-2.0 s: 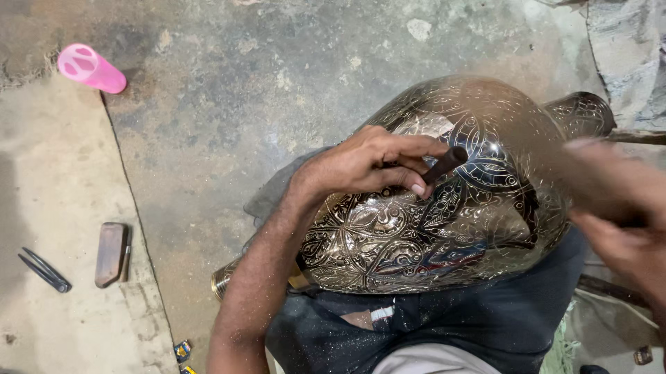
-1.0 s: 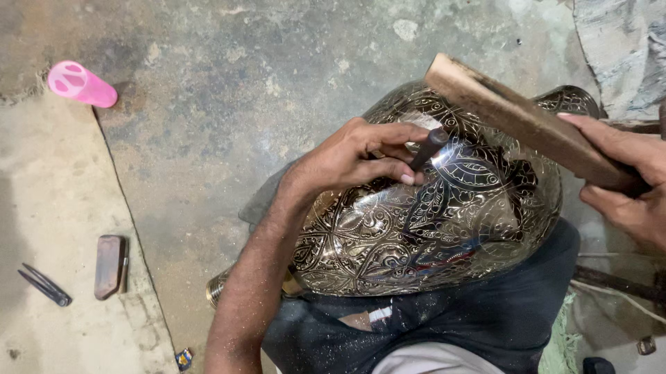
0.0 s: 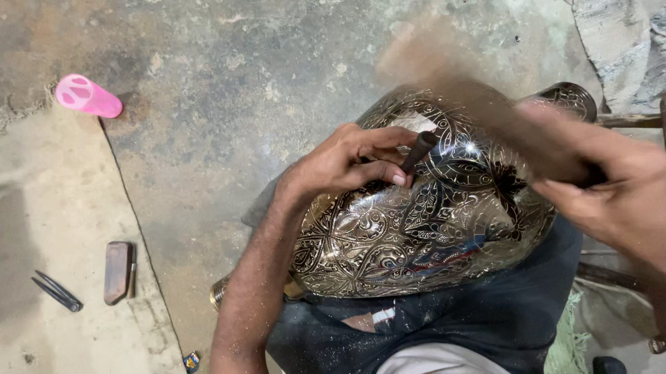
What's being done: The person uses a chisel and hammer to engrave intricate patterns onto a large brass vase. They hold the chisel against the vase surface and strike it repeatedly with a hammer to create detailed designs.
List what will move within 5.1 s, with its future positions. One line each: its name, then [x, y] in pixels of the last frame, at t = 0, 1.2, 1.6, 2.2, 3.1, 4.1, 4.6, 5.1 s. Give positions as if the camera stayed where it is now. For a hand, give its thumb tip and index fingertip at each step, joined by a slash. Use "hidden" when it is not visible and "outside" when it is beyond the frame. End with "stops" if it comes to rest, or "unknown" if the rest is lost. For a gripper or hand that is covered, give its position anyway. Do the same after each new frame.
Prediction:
dark metal chisel: [416, 154] [414, 154] [414, 141] [396, 142] [408, 150] stops
wooden mallet stick: [494, 114] [476, 126] [568, 66] [492, 119] [500, 126] [518, 90] [445, 124] [444, 121]
left hand: [402, 177]/[422, 141] [400, 173]/[421, 143] [403, 168]/[419, 126] [387, 163]/[402, 126] [398, 165]/[411, 134] [399, 171]/[409, 140] [402, 172]/[415, 147] [396, 171]/[414, 144]
right hand: [539, 183]/[526, 117] [544, 177]/[512, 123] [552, 157]/[532, 99] [562, 160]/[527, 112] [554, 171]/[550, 145] [528, 139]/[535, 131] [528, 142]/[527, 130] [529, 152]/[523, 129]

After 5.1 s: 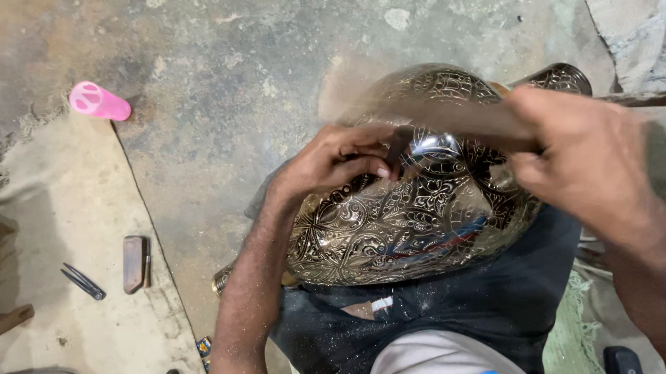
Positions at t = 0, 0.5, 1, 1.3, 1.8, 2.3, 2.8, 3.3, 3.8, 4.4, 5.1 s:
dark metal chisel: [398, 150] [391, 149] [405, 144] [397, 140] [388, 136] [391, 148] [389, 146] [388, 146] [388, 153] [387, 157] [401, 157]
wooden mallet stick: [432, 114] [438, 118] [470, 109] [478, 103] [472, 101] [470, 105] [438, 115] [446, 75] [416, 123] [415, 129] [450, 107]
left hand: [386, 167]/[403, 139] [387, 162]/[401, 145] [393, 167]/[411, 134] [388, 164]/[403, 133] [383, 156]/[391, 117] [384, 167]/[394, 132] [385, 166]/[386, 129] [382, 165]/[390, 139] [380, 163]/[391, 147] [380, 165]/[390, 151] [387, 171]/[404, 142]
right hand: [521, 142]/[512, 118] [525, 132]/[522, 113] [542, 141]/[542, 118] [544, 133]/[544, 119] [550, 138]/[543, 114] [549, 140]/[545, 118] [508, 146]/[500, 118] [500, 142]/[504, 118] [505, 134]/[501, 122] [516, 139]/[501, 112] [536, 143]/[539, 116]

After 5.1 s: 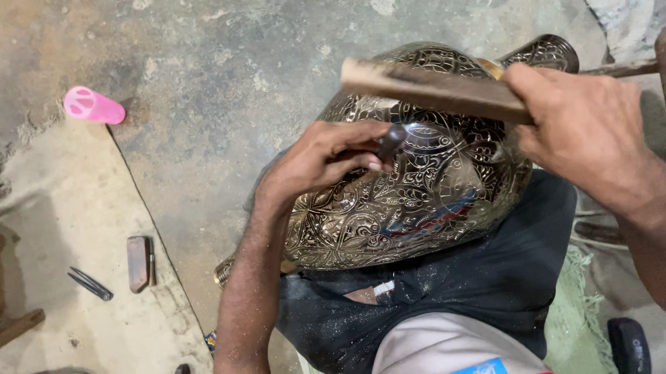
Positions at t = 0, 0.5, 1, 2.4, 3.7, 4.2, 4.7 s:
dark metal chisel: [389, 144] [392, 146] [379, 136] [381, 119] [379, 119] [375, 120] [373, 119]
wooden mallet stick: [437, 91] [478, 104] [464, 92] [440, 15] outside outside outside
left hand: [376, 160]/[391, 130] [378, 163]/[397, 134] [373, 157]/[383, 123] [385, 143]/[381, 102] [388, 147]/[373, 110] [387, 146]/[364, 105] [378, 145]/[368, 107]
right hand: [525, 123]/[526, 96] [522, 144]/[518, 109] [541, 129]/[533, 110] [515, 66]/[513, 26] [504, 53]/[508, 41] [519, 58]/[507, 21] [498, 63]/[505, 40]

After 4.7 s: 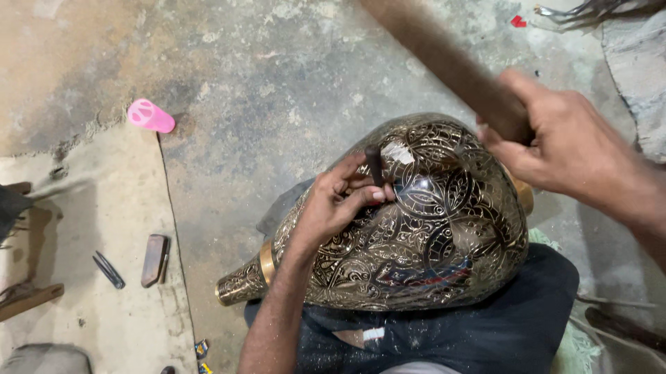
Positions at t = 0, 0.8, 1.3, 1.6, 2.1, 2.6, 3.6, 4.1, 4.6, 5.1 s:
dark metal chisel: [376, 168] [373, 172] [374, 170] [373, 173] [368, 175] [267, 211] [405, 246] [400, 242] [403, 248] [398, 243]
wooden mallet stick: [445, 60] [411, 138] [412, 87] [405, 140] [409, 111] [598, 158] [559, 277] [523, 274] [453, 237] [445, 239]
large engraved brass vase: [406, 218] [406, 218] [406, 218] [406, 218] [406, 218] [412, 211] [419, 250] [398, 267] stops
left hand: [376, 192]/[374, 157] [377, 196]/[374, 176] [376, 194]/[376, 167] [374, 194]/[372, 157] [372, 194]/[371, 159] [289, 219]/[273, 200] [413, 251]/[413, 237] [411, 250]/[407, 238] [411, 250]/[404, 241] [401, 243]/[398, 233]
right hand: [488, 135]/[496, 117] [511, 139]/[496, 135] [493, 148]/[479, 134] [502, 143]/[491, 135] [499, 139]/[482, 128] [554, 215]/[570, 216] [540, 345]/[552, 325] [556, 337]/[576, 304] [539, 312]/[549, 291] [538, 318]/[548, 298]

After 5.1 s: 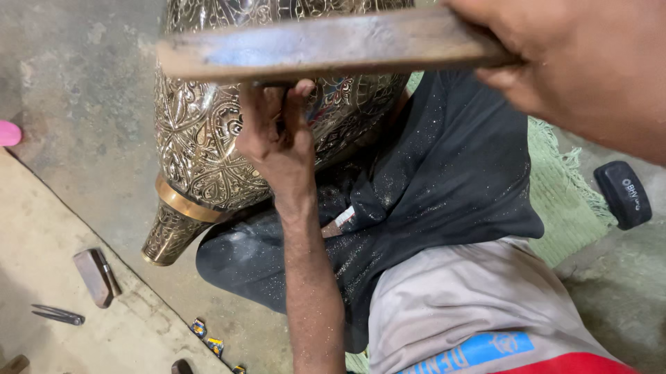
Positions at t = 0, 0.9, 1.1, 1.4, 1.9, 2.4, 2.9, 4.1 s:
dark metal chisel: [281, 84] [275, 73] [275, 74] [270, 77] [281, 75] [269, 76] [296, 77] [304, 86]
wooden mallet stick: [333, 46] [280, 31] [279, 28] [272, 35] [281, 35] [453, 48] [454, 56] [348, 64]
left hand: [291, 86]/[266, 65] [298, 82]/[269, 58] [300, 81]/[270, 62] [290, 83]/[268, 68] [302, 85]/[278, 67] [296, 84]/[274, 60] [309, 86]/[291, 56] [312, 89]/[299, 70]
right hand: [477, 67]/[477, 36] [483, 86]/[476, 78] [481, 83]/[481, 74] [482, 88]/[489, 76] [478, 86]/[495, 60] [489, 104]/[508, 54] [498, 110]/[497, 66] [464, 113]/[470, 74]

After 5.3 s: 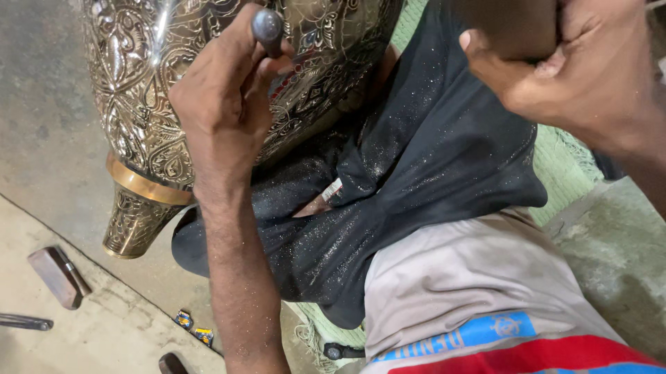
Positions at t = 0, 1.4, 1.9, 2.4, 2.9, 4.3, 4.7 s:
dark metal chisel: [270, 33] [291, 53] [59, 56] [320, 33] [344, 53] [326, 62] [333, 71]
wooden mallet stick: [510, 23] [427, 24] outside [534, 1] [431, 10] [523, 63] [506, 62]
large engraved brass vase: [231, 71] [231, 71] [266, 60] [217, 53] [202, 101] stops
left hand: [281, 56]/[267, 20] [287, 70]/[281, 38] [148, 45]/[79, 22] [318, 56]/outside [313, 36]/[345, 23] [296, 43]/[318, 27] [305, 49]/[312, 45]
right hand: [480, 55]/[498, 23] [490, 42]/[501, 18] [507, 45]/[529, 46] [461, 119]/[470, 108] [427, 114]/[432, 99] [427, 86]/[449, 79] [419, 86]/[439, 79]

